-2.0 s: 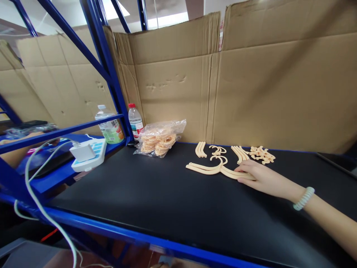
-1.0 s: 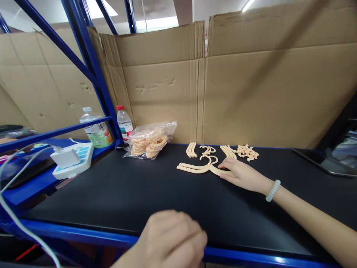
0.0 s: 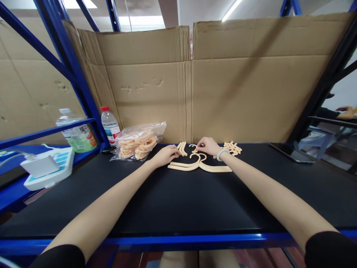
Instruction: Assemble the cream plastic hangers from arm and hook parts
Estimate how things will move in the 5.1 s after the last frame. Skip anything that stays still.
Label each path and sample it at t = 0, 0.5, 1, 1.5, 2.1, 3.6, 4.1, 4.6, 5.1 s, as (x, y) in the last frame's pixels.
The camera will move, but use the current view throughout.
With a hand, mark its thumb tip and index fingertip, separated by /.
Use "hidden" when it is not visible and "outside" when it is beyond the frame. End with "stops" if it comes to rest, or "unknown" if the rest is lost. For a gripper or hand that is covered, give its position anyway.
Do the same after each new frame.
cream plastic hanger arm: (178, 147) (177, 139) (196, 150) (183, 150) (182, 160) (187, 167) (186, 163) (183, 159) (181, 160)
cream plastic hanger hook: (194, 146) (215, 141) (216, 140) (218, 139) (212, 148) (206, 152) (203, 152) (198, 150) (196, 150)
left hand: (178, 156)/(181, 157) (179, 147)/(182, 147) (192, 157)/(191, 152) (193, 160)/(191, 155) (197, 164)/(190, 162) (203, 171)/(198, 170) (203, 169)/(196, 167) (203, 167)/(200, 165) (201, 168)/(198, 165)
right hand: (197, 148)/(197, 148) (218, 143)/(217, 143) (217, 148)/(213, 150) (215, 151)/(219, 149) (207, 158)/(206, 161) (202, 165)/(207, 170) (200, 167)/(203, 171) (214, 156)/(212, 155) (217, 144)/(216, 144)

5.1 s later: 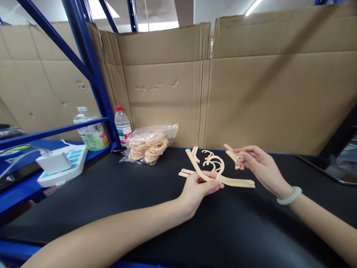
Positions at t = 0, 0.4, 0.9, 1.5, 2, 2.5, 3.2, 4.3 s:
cream plastic hanger arm: (197, 168) (197, 169) (199, 173) (200, 173) (204, 164) (202, 170) (203, 176) (204, 177)
cream plastic hanger hook: (219, 159) (215, 158) (213, 163) (210, 171) (223, 156) (220, 153) (218, 163) (214, 164)
cream plastic hanger arm: (233, 152) (227, 160) (232, 156) (232, 168) (235, 160) (238, 177) (228, 179) (228, 181)
left hand: (222, 181)/(217, 176) (222, 181)/(217, 176) (225, 185)/(217, 179) (225, 189)/(220, 186) (223, 177)/(218, 173) (193, 159)/(190, 158) (203, 182)/(206, 175) (203, 183)/(204, 177)
right hand: (241, 152)/(238, 152) (237, 163)/(237, 163) (228, 174)/(227, 168) (224, 185)/(225, 179) (225, 177)/(229, 170) (245, 181)/(249, 178) (223, 187)/(224, 179) (228, 185)/(223, 180)

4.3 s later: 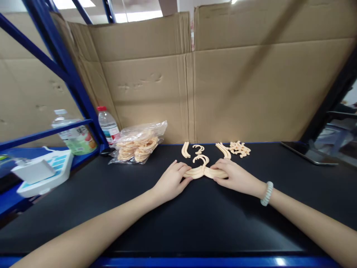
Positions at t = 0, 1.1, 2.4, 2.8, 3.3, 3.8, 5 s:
cream plastic hanger arm: (192, 172) (192, 169) (191, 165) (187, 165) stops
cream plastic hanger arm: (215, 173) (222, 170) (212, 167) (220, 166) stops
cream plastic hanger hook: (198, 147) (198, 147) (198, 147) (198, 147) (198, 147) (198, 147) (198, 136)
left hand: (192, 178)/(193, 172) (194, 181)/(202, 181) (199, 189)/(195, 165) (202, 194)/(204, 186) (200, 199)/(207, 195) (200, 199)/(207, 196) (183, 148)/(180, 145)
right hand: (216, 176)/(211, 173) (229, 150)/(226, 152) (209, 184)/(208, 162) (210, 187)/(207, 189) (211, 191)/(210, 194) (212, 191)/(211, 195) (200, 137)/(198, 139)

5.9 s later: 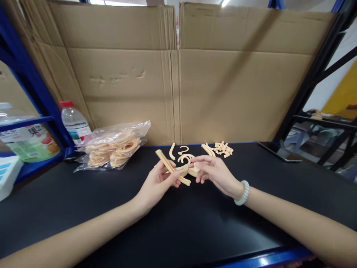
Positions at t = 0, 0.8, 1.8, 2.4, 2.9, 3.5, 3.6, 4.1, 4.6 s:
cream plastic hanger arm: (170, 168) (166, 181) (169, 186) (171, 173) (172, 171) (168, 169) (167, 169) (171, 170) (173, 175)
cream plastic hanger hook: (189, 165) (198, 155) (196, 161) (190, 163) (187, 158) (179, 158) (177, 160) (177, 167) hidden
cream plastic hanger arm: (208, 150) (208, 150) (208, 150) (208, 150) (207, 149) (197, 150) (194, 158) (202, 158) (196, 166)
left hand: (181, 173)/(175, 169) (183, 182)/(178, 180) (188, 187)/(181, 187) (192, 187)/(183, 185) (193, 182)/(184, 180) (188, 179)/(182, 173) (189, 181)/(182, 175) (191, 186)/(184, 181) (193, 190)/(189, 188)
right hand: (195, 162)/(192, 162) (192, 173)/(193, 175) (189, 178)/(195, 181) (191, 171)/(189, 173) (209, 158)/(208, 162) (212, 150)/(205, 152) (206, 161)/(203, 158) (196, 179)/(193, 169) (192, 182)/(189, 175)

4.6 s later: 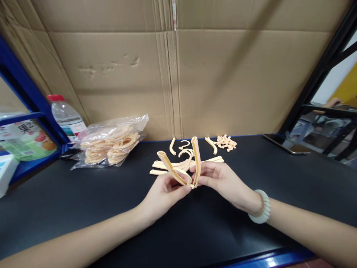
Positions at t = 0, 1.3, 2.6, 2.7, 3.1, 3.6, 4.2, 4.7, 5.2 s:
cream plastic hanger arm: (172, 172) (172, 172) (157, 157) (161, 158) (167, 162) (171, 167) (182, 164) stops
cream plastic hanger hook: hidden hidden (180, 138) (180, 136) (190, 143) (189, 152) (190, 149) stops
cream plastic hanger arm: (197, 162) (198, 163) (208, 162) (210, 158) (210, 164) (205, 164) (201, 163) stops
left hand: (195, 187)/(191, 185) (193, 188)/(189, 184) (177, 164)/(172, 161) (170, 160)/(167, 157) (161, 161)/(159, 159) (162, 179)/(159, 179) (180, 184)/(180, 164) (181, 180)/(181, 162) (180, 180)/(181, 162)
right hand: (194, 179)/(190, 171) (192, 182)/(192, 177) (204, 168)/(207, 165) (207, 162)/(211, 160) (214, 167)/(218, 163) (215, 177)/(218, 173) (202, 176)/(199, 159) (204, 172)/(201, 158) (204, 172)/(201, 158)

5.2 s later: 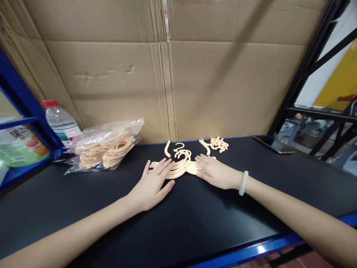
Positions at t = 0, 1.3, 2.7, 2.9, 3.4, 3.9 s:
left hand: (174, 181)/(175, 164) (172, 180)/(177, 167) (172, 180)/(177, 166) (172, 180)/(177, 166) (170, 173)/(175, 160) (168, 147)/(165, 144)
right hand: (197, 173)/(195, 160) (196, 175)/(195, 160) (197, 175)/(195, 160) (196, 175)/(195, 160) (195, 169)/(193, 153) (180, 146)/(180, 146)

